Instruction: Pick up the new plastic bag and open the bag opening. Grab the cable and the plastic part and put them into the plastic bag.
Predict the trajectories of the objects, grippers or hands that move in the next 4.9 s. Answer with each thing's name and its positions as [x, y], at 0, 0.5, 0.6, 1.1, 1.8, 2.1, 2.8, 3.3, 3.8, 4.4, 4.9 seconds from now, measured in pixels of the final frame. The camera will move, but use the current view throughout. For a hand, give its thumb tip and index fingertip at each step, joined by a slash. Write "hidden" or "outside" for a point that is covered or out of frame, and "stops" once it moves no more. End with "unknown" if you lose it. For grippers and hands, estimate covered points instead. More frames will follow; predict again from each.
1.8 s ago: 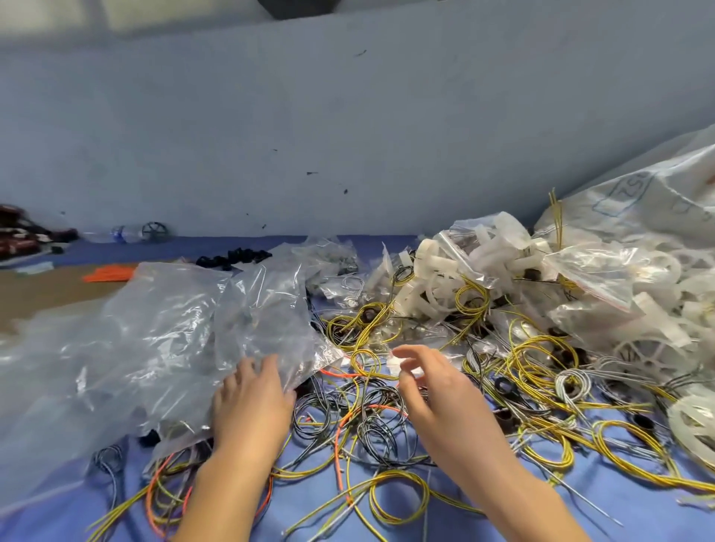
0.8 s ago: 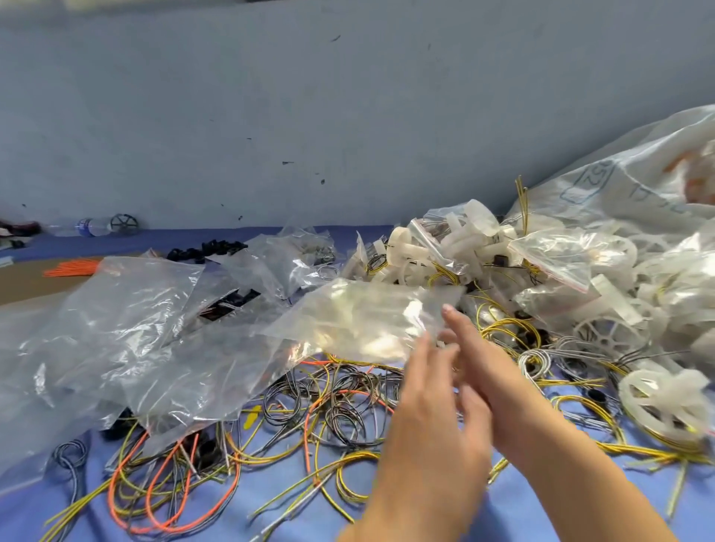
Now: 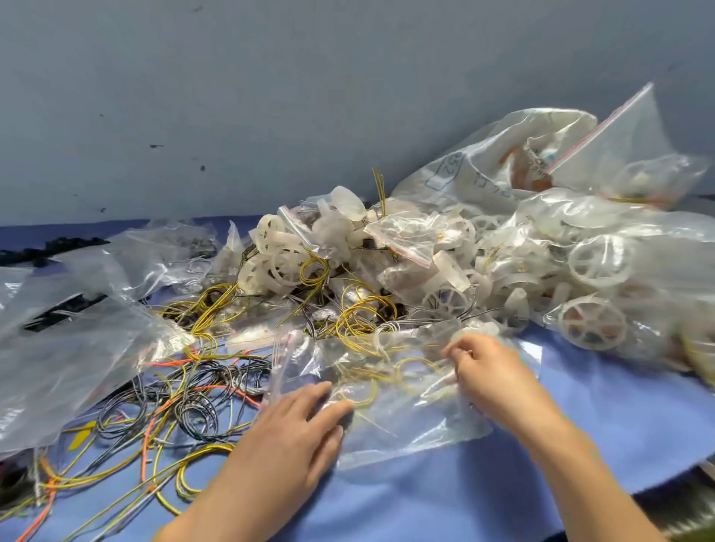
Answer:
large clear zip bag with red seal: [389, 393] [375, 387] [376, 386] [386, 381] [367, 392] [354, 398] [399, 397] [397, 401] [399, 388] [362, 348] [329, 367]
white plastic wheel part: [271, 237] [271, 237] [271, 237] [271, 237] [271, 237] [271, 237] [260, 267] [155, 320] [288, 329] [333, 329] [377, 329]
white spoked plastic wheel part: [290, 269] [290, 269] [290, 269] [290, 269] [290, 269] [290, 269] [237, 282] [161, 391] [137, 413] stops
left hand: [340, 432]/[348, 416] [340, 452]/[351, 435] [344, 438]/[353, 418] [364, 355]/[355, 307] [297, 282]/[301, 271] [283, 290]/[278, 272] [239, 281]/[232, 292] [118, 311]/[122, 314] [264, 342]/[299, 336] [283, 333]/[304, 345] [248, 329]/[237, 327]
right hand: [457, 351]/[440, 359] [464, 328]/[451, 323] [453, 312]/[449, 316] [442, 308]/[437, 326] [446, 322]/[446, 328] [370, 320]/[362, 304] [274, 395]/[288, 390] [300, 391]/[298, 351] [300, 350]/[291, 346] [281, 339]/[279, 331] [202, 391]/[200, 381]

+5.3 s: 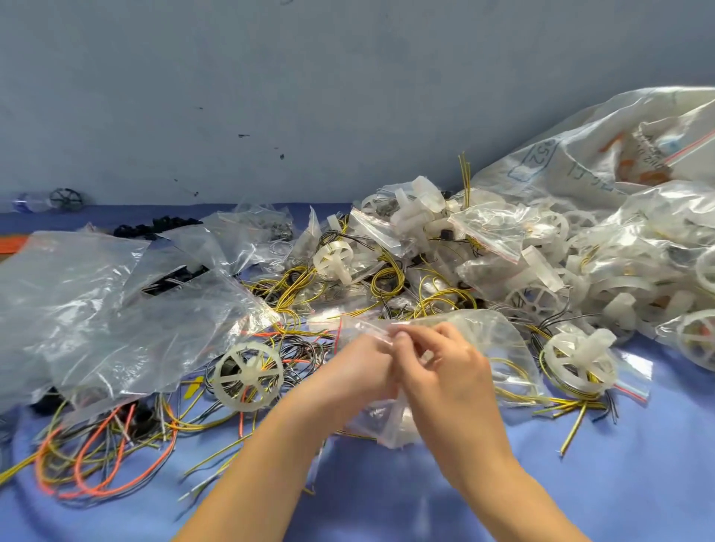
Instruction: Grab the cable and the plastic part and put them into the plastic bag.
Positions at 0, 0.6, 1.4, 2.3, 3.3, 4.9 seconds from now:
large clear zip bag with red seal: [441, 369] [421, 366] [408, 368] [419, 368] [405, 381] [405, 381]
white spoked plastic wheel part: [247, 377] [264, 382] [350, 381] hidden hidden [393, 374]
coiled black cable: [349, 240] [349, 240] [349, 240] [349, 240] [308, 250] [379, 300]
left hand: [404, 349]/[426, 358] [253, 375]/[280, 353] [369, 357]/[375, 372] [381, 364]/[375, 334] [251, 265]/[255, 265] [340, 283]/[352, 295]
right hand: [396, 336]/[382, 332] [398, 324]/[383, 324] [364, 321]/[366, 328] [335, 347]/[347, 351] [351, 322]/[364, 276] [363, 325]/[347, 347]

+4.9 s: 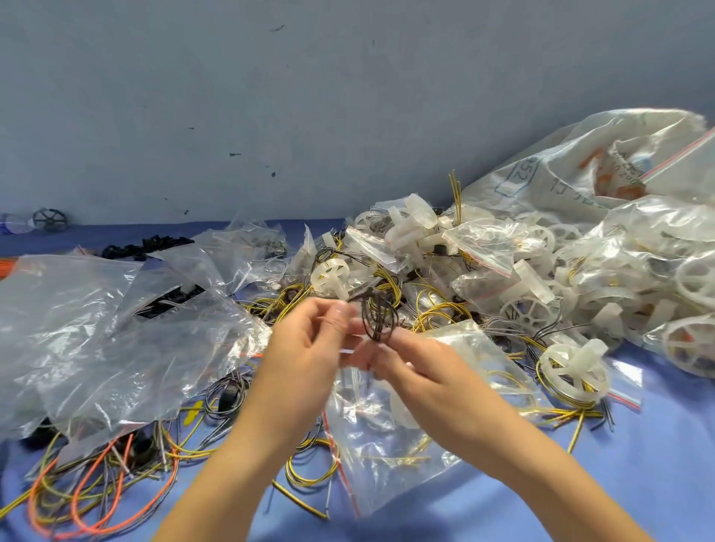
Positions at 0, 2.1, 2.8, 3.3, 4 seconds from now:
large clear zip bag with red seal: [425, 413] [416, 383] [410, 371] [419, 392] [419, 392]
coiled yellow cable: [313, 462] [313, 462] [289, 385] [307, 298] [356, 308]
left hand: [345, 304]/[357, 315] [374, 392]/[398, 396] [279, 378]/[273, 389] [299, 313]/[312, 312] [287, 284]/[287, 285]
right hand: [369, 345]/[353, 367] [357, 348]/[385, 367] [388, 319]/[407, 345] [346, 319]/[335, 308] [383, 318]/[358, 336]

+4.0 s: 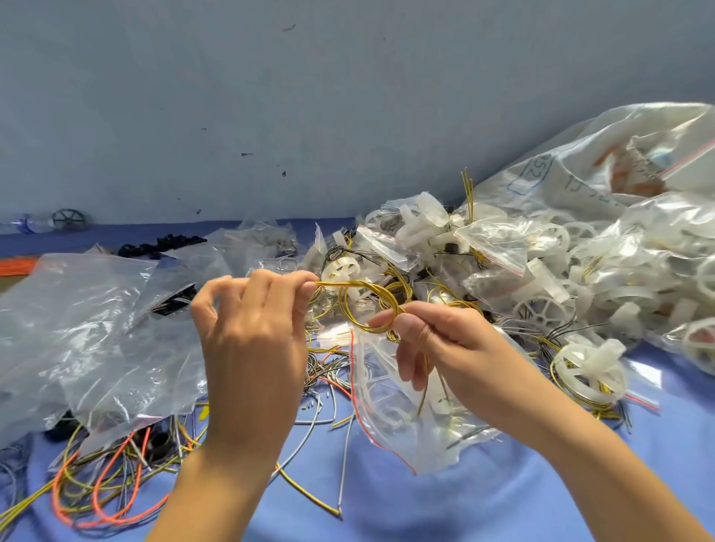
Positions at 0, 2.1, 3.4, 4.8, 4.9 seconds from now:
large clear zip bag with red seal: [436, 397] [445, 388] [413, 418] [418, 427] [418, 427]
coiled yellow cable: [370, 305] hidden [482, 435] stops
left hand: [301, 282]/[300, 282] [391, 406]/[412, 412] [246, 321]/[250, 319] [366, 313]/[368, 315] [403, 312]/[406, 311]
right hand: [397, 316]/[371, 334] [371, 352]/[377, 354] [399, 337]/[390, 338] [414, 313]/[407, 316] [460, 304]/[447, 305]

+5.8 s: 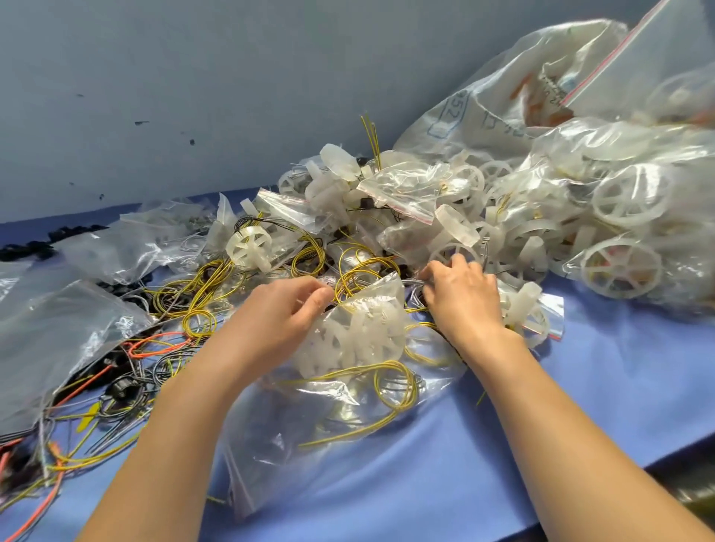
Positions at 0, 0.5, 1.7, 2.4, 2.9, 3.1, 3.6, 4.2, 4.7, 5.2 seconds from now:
large clear zip bag with red seal: [335, 391] [335, 391] [335, 391] [335, 391] [331, 390] [334, 383] [329, 363] [282, 392] stops
coiled gray-white cable: [418, 294] [391, 248] [261, 234] [201, 227] [149, 371] [196, 421] [257, 413] [335, 402] stops
left hand: [331, 288]/[336, 299] [291, 269]/[307, 271] [235, 232]/[247, 199] [210, 235]/[234, 239] [145, 379]/[146, 407] [190, 421]/[191, 446] [252, 375]/[276, 349] [182, 326]/[211, 342] [128, 280]/[167, 294] [160, 281]/[188, 288]
right hand: [430, 281]/[434, 274] [419, 228]/[415, 222] [299, 256]/[295, 281] [224, 263]/[210, 248] [257, 340]/[192, 355] [241, 393]/[191, 404] [213, 352]/[198, 361] [320, 244]/[267, 226] [336, 242]/[300, 236] [329, 297]/[315, 307]

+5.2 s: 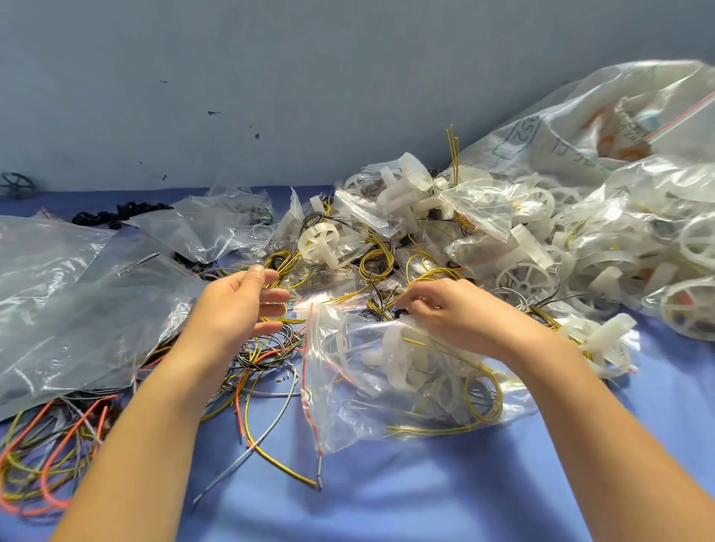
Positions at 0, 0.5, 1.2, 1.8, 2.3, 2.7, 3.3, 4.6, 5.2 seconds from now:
small zip bag of metal parts: [330, 292] [330, 292] [335, 291] [337, 267] [359, 215] [399, 207] [402, 177] [354, 230] [367, 231]
left hand: [258, 264]/[280, 274] [291, 283]/[296, 291] [301, 311]/[310, 303] [291, 253]/[296, 253] [324, 133]/[327, 136] [382, 215]/[385, 232] [352, 209]/[359, 224] [372, 254]/[372, 253] [355, 248]/[360, 258]
right hand: [412, 300]/[393, 308] [426, 281]/[407, 287] [419, 287]/[401, 292] [412, 280]/[392, 283] [340, 269]/[329, 257] [409, 210]/[395, 213] [385, 247]/[377, 226] [371, 265]/[367, 245] [374, 272]/[368, 258]

